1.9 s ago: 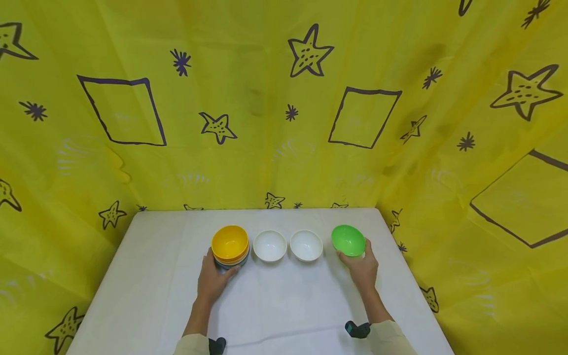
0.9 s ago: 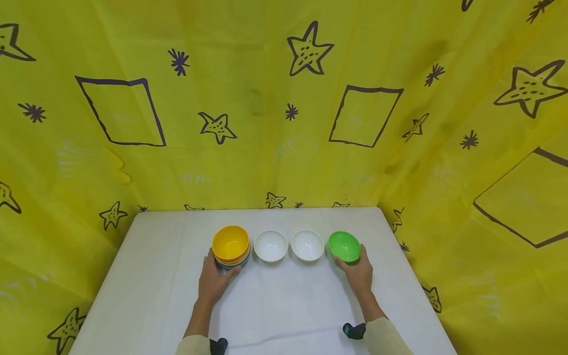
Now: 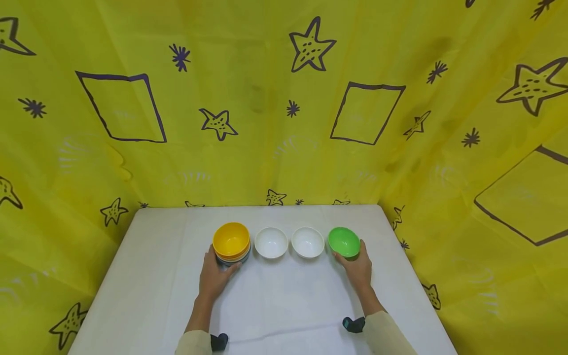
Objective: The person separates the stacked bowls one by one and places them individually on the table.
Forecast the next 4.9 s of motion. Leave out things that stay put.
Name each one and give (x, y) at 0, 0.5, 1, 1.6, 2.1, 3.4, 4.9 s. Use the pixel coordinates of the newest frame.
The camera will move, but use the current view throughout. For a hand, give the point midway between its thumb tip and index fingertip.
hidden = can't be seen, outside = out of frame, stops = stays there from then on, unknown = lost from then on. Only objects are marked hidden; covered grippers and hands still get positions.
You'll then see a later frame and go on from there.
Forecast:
right hand: (352, 248) (353, 240) (336, 230) (306, 221) (283, 222) (238, 237) (235, 231)

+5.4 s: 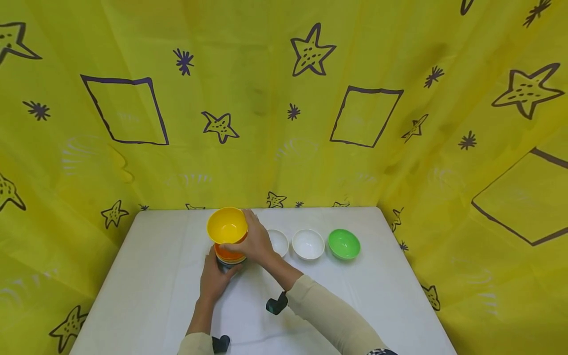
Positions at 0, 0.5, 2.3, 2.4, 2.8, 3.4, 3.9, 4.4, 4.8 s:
yellow bowl: (227, 227) (227, 234) (230, 277) (231, 283) (233, 300) (232, 313) stops
right hand: (232, 228) (235, 233) (240, 277) (240, 282) (241, 299) (241, 310) (238, 312) (241, 303) (242, 257)

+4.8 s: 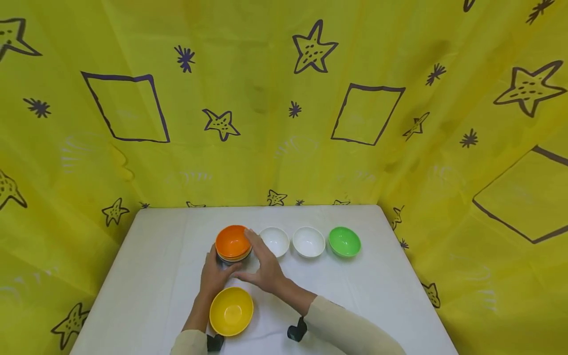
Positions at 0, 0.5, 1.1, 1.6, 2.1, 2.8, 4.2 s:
orange bowl: (233, 242) (233, 242) (233, 242) (231, 241) (231, 241) (223, 236) (257, 242)
right hand: (243, 255) (239, 230) (237, 234) (238, 241) (238, 242) (229, 235) (265, 242)

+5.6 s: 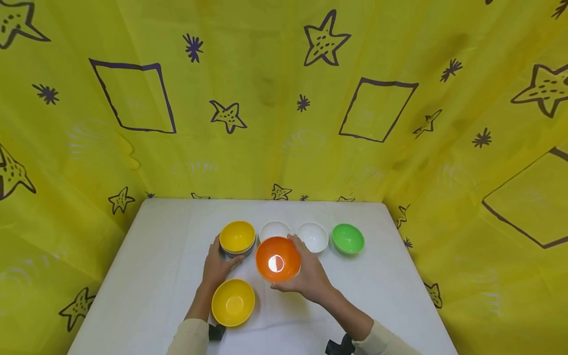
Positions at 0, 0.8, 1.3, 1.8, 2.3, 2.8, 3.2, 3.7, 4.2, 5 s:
orange bowl: (278, 260) (280, 277) stops
right hand: (283, 261) (286, 277) (287, 278) (287, 273) (282, 251) (269, 229) (255, 220) (244, 222) (242, 235) (241, 239)

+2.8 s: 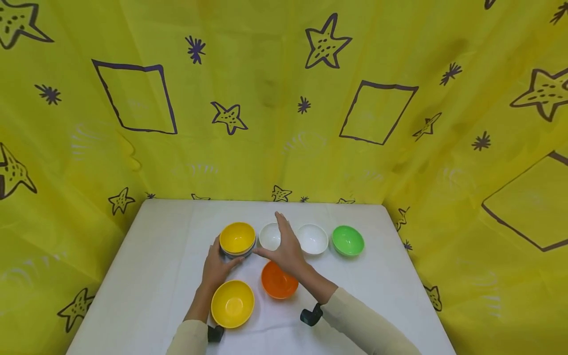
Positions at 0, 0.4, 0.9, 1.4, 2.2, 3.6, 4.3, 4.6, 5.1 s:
yellow bowl: (237, 238) (237, 238) (237, 238) (235, 237) (235, 237) (226, 224) (242, 218) (253, 214) (273, 214)
right hand: (269, 230) (255, 221) (244, 223) (243, 236) (241, 240) (232, 225) (248, 219) (259, 215) (279, 214)

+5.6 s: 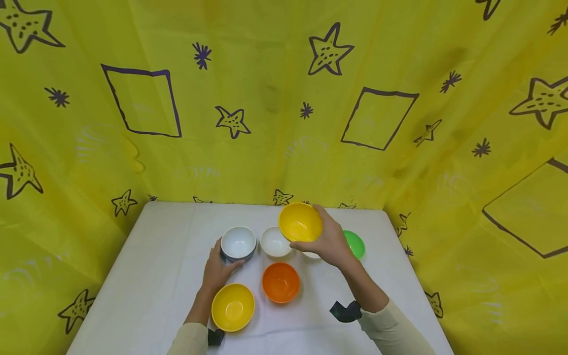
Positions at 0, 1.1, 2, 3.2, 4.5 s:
yellow bowl: (300, 224) (324, 268) (319, 279) stops
right hand: (305, 223) (328, 269) (327, 281) (317, 259) (256, 225)

